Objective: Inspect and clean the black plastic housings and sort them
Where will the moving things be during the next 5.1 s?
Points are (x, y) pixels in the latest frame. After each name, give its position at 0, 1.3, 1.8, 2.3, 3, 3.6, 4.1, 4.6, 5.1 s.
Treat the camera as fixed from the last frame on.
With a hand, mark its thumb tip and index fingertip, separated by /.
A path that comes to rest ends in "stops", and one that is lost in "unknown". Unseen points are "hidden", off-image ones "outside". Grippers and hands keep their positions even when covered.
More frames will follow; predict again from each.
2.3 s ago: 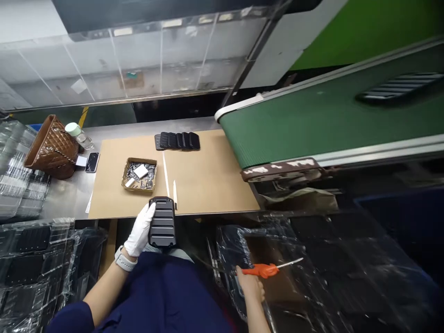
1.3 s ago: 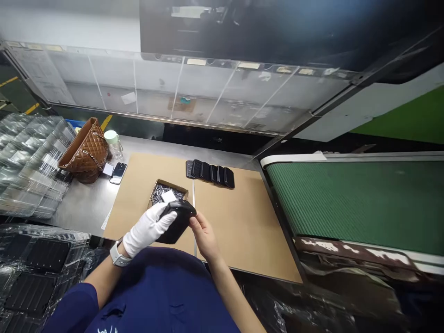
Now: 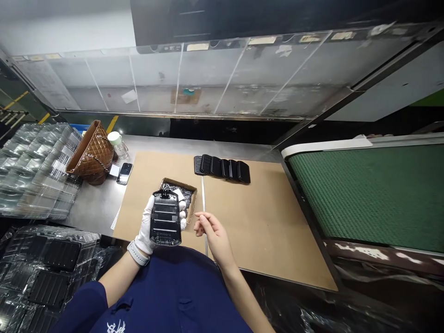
black ribbed plastic housing: (166, 218) (170, 222) (189, 233) (197, 240) (196, 236) (189, 233) (185, 231) (183, 228) (190, 205)
left hand: (155, 195)/(180, 200) (158, 199)/(184, 204) (186, 215)/(181, 203) (177, 206)/(187, 214) (195, 222)/(192, 227) (180, 201)/(187, 198) (175, 197)/(185, 197) (173, 195)/(184, 197) (176, 197)/(184, 196)
right hand: (200, 214)/(194, 216) (197, 215)/(191, 217) (199, 227)/(192, 213) (208, 232)/(197, 218) (204, 226)/(198, 218) (206, 225)/(190, 222) (199, 225)/(190, 224) (197, 223)/(187, 221) (203, 203)/(194, 199)

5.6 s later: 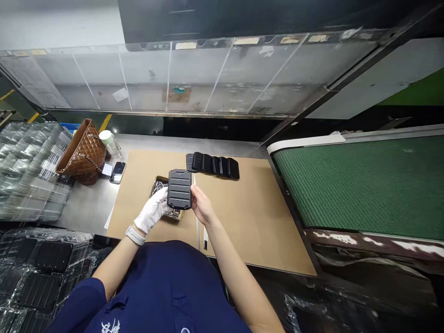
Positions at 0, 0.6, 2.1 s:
left hand: (168, 190)/(174, 187) (168, 184)/(170, 179) (169, 181)/(174, 174)
right hand: (189, 184)/(185, 185) (187, 178)/(181, 178) (197, 170)/(188, 180)

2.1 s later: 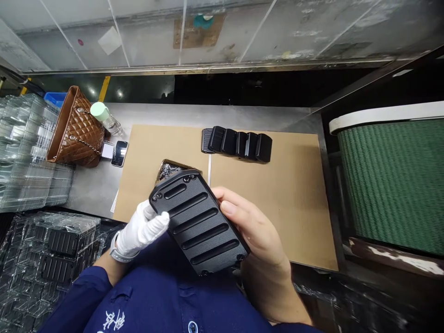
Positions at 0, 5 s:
right hand: (219, 198)/(200, 205) outside

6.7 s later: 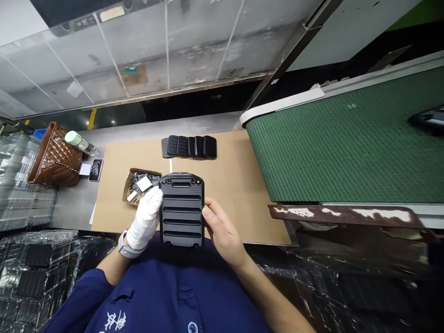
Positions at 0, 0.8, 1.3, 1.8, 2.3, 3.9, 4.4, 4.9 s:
black ribbed plastic housing: (182, 211) (182, 189) (182, 188) (180, 187) (182, 181) (177, 179) (177, 192) (179, 193)
right hand: (203, 206)/(188, 205) (194, 187)/(189, 185) (195, 185)/(190, 183) (192, 184)/(186, 183) (212, 177)/(207, 172) (186, 178)/(185, 178) (186, 189)/(184, 193) (188, 191)/(186, 193)

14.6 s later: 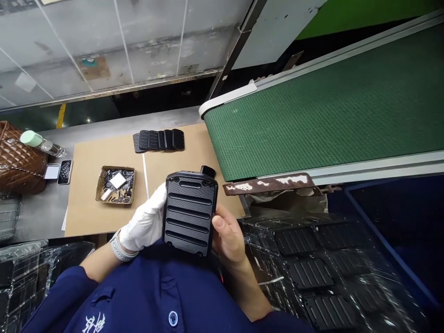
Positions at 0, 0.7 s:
right hand: (214, 215)/(198, 218) (205, 214)/(190, 217)

